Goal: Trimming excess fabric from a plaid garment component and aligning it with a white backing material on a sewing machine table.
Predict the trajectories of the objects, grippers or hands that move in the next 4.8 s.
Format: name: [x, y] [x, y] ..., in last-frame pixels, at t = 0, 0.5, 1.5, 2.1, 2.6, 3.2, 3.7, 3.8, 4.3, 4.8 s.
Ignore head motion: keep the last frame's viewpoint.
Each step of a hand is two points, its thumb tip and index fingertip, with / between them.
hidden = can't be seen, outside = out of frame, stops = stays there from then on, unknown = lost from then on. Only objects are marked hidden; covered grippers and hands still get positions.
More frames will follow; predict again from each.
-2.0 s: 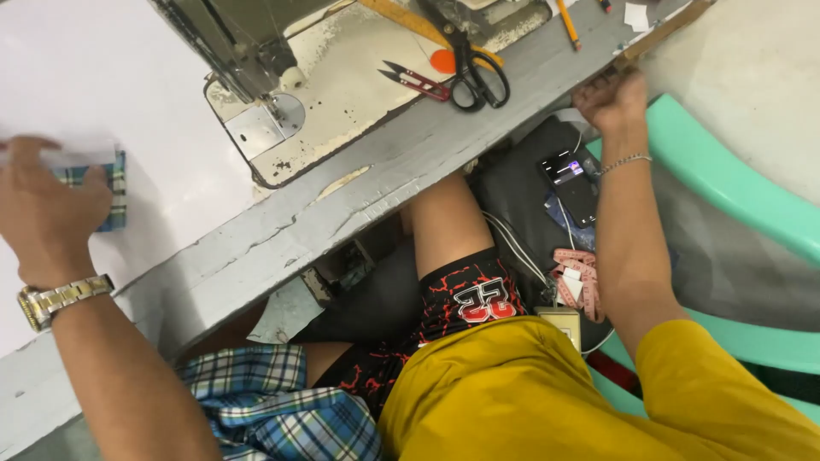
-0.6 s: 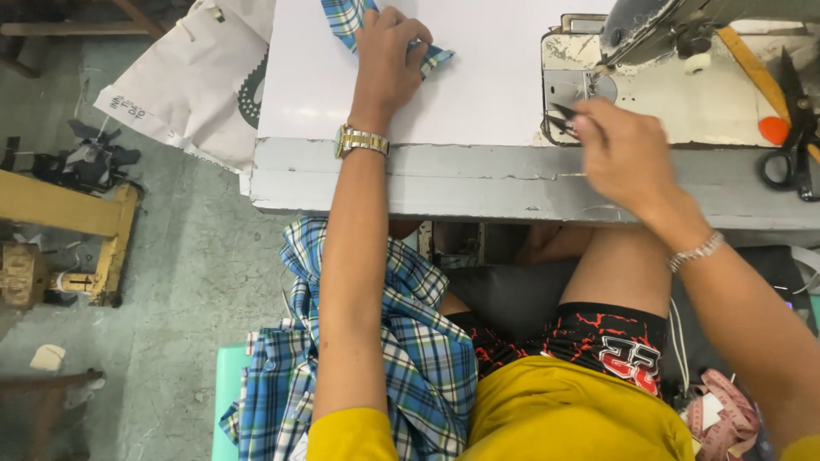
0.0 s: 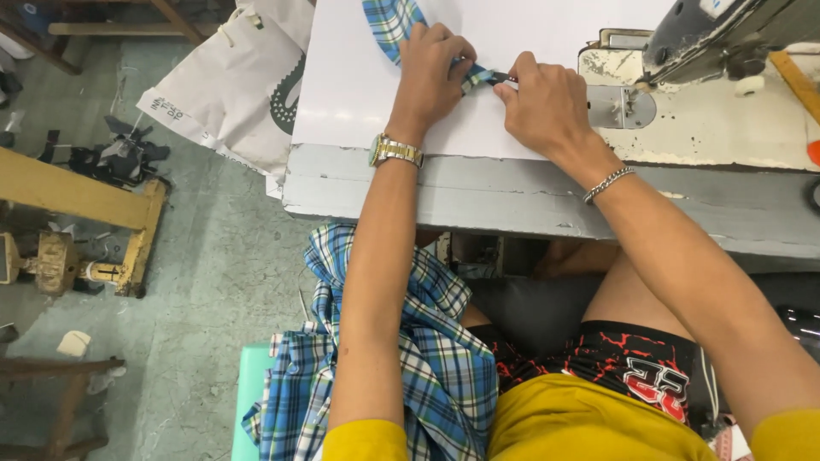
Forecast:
blue plaid fabric strip with white backing: [397, 31] [389, 28] [287, 101] [425, 207] [436, 230] [440, 242] [440, 239] [440, 237] stops
red thread snips: [505, 78] [530, 102] [721, 178] [730, 189] stops
large black scissors: [814, 192] [814, 192] [814, 192] outside outside [647, 350] [642, 339] [638, 333] [638, 304] [638, 309]
left hand: [465, 59]/[470, 64] [457, 60]/[464, 68] [348, 155]/[338, 117] [571, 193]/[563, 164] [597, 200]/[578, 151] [565, 211]/[556, 163] [549, 214]/[556, 164] [550, 213]/[557, 165] [567, 216]/[558, 164] [579, 222]/[559, 164]
right hand: [500, 87]/[521, 79] [517, 107]/[533, 103] [723, 187]/[737, 162] outside outside [701, 397]/[651, 347] [699, 384]/[649, 336] [698, 379]/[649, 332] [687, 348]/[648, 302] [686, 353]/[651, 311]

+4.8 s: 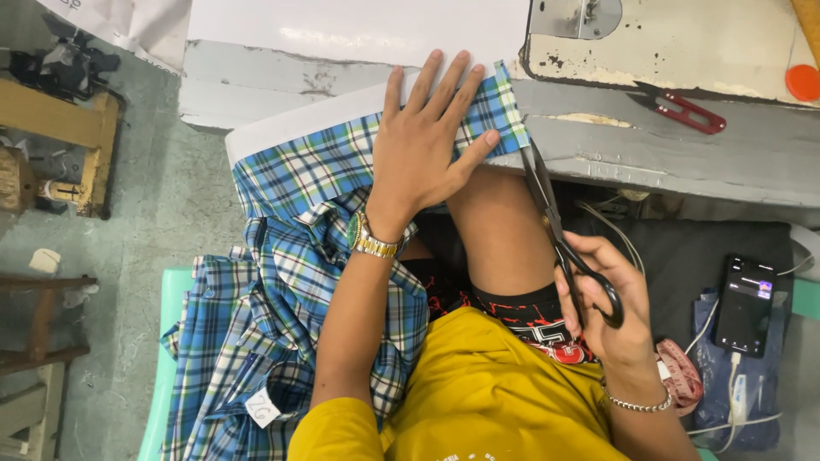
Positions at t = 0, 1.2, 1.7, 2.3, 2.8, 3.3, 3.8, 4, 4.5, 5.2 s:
blue plaid fabric strip with white backing: [352, 147] [350, 148] [349, 147] [344, 149] [344, 150] [343, 150] [351, 169] stops
large black scissors: [559, 237] [552, 224] [552, 220] [548, 214] [546, 214] [542, 212] [556, 247] [550, 235] [544, 228] [542, 220]
left hand: [498, 137]/[482, 65] [501, 139]/[478, 62] [503, 140]/[474, 60] [502, 142]/[473, 62] [502, 142]/[471, 62] [500, 141]/[471, 63] [511, 173]/[482, 93] stops
right hand: [583, 279]/[565, 238] [558, 263]/[557, 220] [566, 256]/[543, 221] [551, 242]/[533, 234] [549, 240]/[529, 230] [542, 240]/[530, 228] [556, 283]/[540, 259] [551, 270]/[536, 250] [542, 263]/[530, 242] [533, 250]/[525, 236]

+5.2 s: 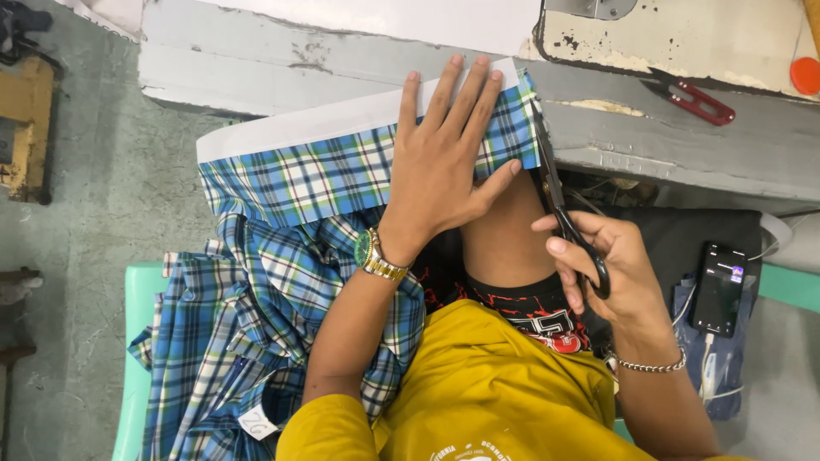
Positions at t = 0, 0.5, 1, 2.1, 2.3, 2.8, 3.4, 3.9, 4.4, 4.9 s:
blue plaid fabric strip with white backing: [351, 156] [354, 169] [359, 169] [353, 172] [352, 173] [353, 173] [356, 167] [362, 158] stops
large black scissors: [560, 211] [566, 235] [561, 227] [560, 213] [556, 210] [555, 203] [554, 222] [559, 220] [551, 202] [550, 195]
left hand: [526, 160]/[501, 71] [524, 163]/[508, 92] [507, 143]/[507, 87] [511, 143]/[493, 82] [511, 144]/[493, 83] [510, 144]/[495, 85] [515, 127]/[506, 76] [547, 124]/[543, 118] [536, 114]/[531, 99] [537, 119]/[531, 102]
right hand: [548, 243]/[536, 227] [549, 266]/[541, 253] [546, 257]/[537, 244] [543, 236]/[532, 239] [540, 235]/[534, 240] [538, 226]/[532, 232] [535, 255]/[537, 256] [539, 250]/[537, 242] [533, 236]/[527, 221] [530, 228]/[527, 219]

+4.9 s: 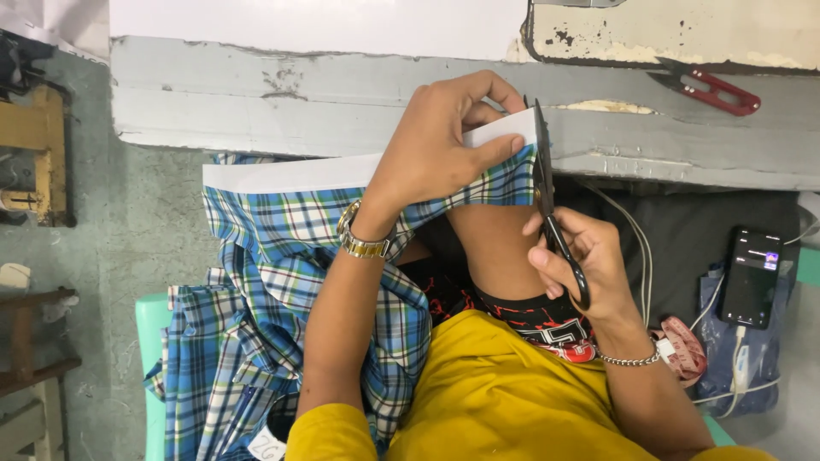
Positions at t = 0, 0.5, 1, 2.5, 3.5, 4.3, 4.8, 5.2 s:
blue plaid fabric strip with white backing: [338, 195] [337, 194] [337, 194] [347, 211] [383, 231] [362, 227] [416, 244] [465, 248]
large black scissors: [548, 211] [547, 214] [547, 215] [567, 263] [591, 272] [578, 287] [698, 251] [760, 296]
left hand: [524, 138]/[516, 121] [524, 138]/[515, 124] [526, 139]/[518, 122] [529, 186]/[539, 161] [566, 255]/[600, 232] [547, 185]/[554, 186] [670, 303]/[666, 290] [605, 300]/[606, 277]
right hand: [528, 250]/[526, 237] [524, 246]/[527, 241] [522, 249]/[531, 248] [559, 314]/[558, 293] [576, 306]/[573, 294] [560, 344]/[558, 288] [636, 309]/[650, 269] [716, 280]/[755, 278]

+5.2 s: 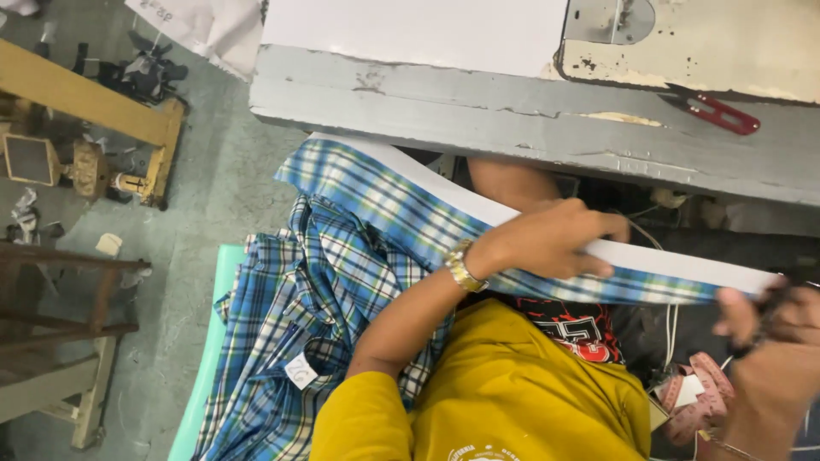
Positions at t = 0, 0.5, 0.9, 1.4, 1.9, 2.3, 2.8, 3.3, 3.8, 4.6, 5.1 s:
blue plaid fabric strip with white backing: [493, 234] [684, 278] [555, 316] [665, 272] [632, 272] [636, 266] stops
large black scissors: [773, 307] [701, 291] [645, 279] [815, 273] [729, 272] [583, 280] [570, 273] stops
left hand: [610, 274]/[612, 254] [549, 262]/[553, 244] [596, 306]/[612, 302] [529, 211]/[521, 213] [533, 187]/[525, 196] [533, 181]/[531, 188] [532, 188]/[530, 195] [539, 201]/[532, 205] [540, 209]/[533, 212] [531, 218]/[525, 220] [531, 222]/[525, 223]
right hand: [729, 290]/[768, 291] [788, 290]/[812, 276] [607, 309]/[641, 270] [737, 296]/[775, 282] [678, 291]/[701, 276] [578, 322]/[565, 313] [568, 312]/[553, 301] [564, 309]/[552, 301] [569, 313]/[553, 305] [564, 314]/[550, 309] [562, 313]/[550, 308]

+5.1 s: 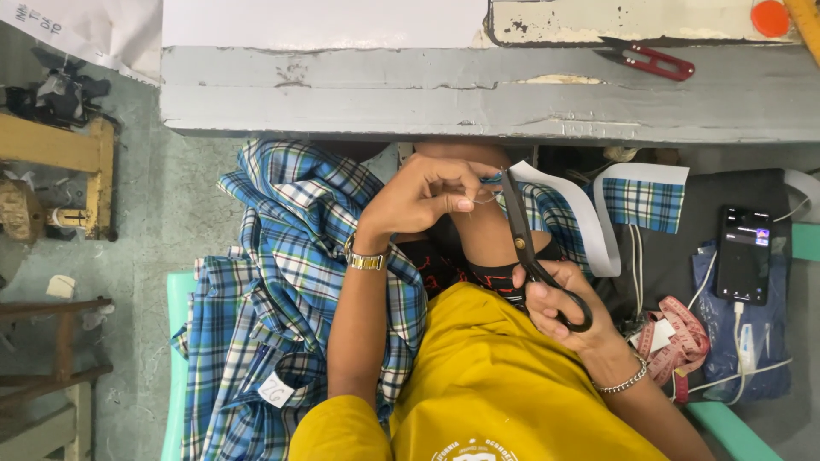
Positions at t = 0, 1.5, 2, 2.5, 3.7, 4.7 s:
blue plaid fabric strip with white backing: [588, 233] [584, 237] [616, 200] [625, 206] [627, 244] [490, 258]
red thread snips: [650, 59] [639, 108] [517, 203] [495, 195] [538, 235] [727, 74]
large black scissors: [525, 251] [780, 22] stops
left hand: [481, 204]/[475, 206] [472, 178]/[462, 188] [465, 189]/[462, 193] [471, 194]/[468, 195] [32, 231]/[2, 213] [317, 272]/[324, 260]
right hand: [529, 288]/[518, 285] [634, 110]/[629, 114] [518, 210]/[526, 202] [489, 204]/[511, 188] [495, 226]/[498, 213] [568, 194]/[614, 90]

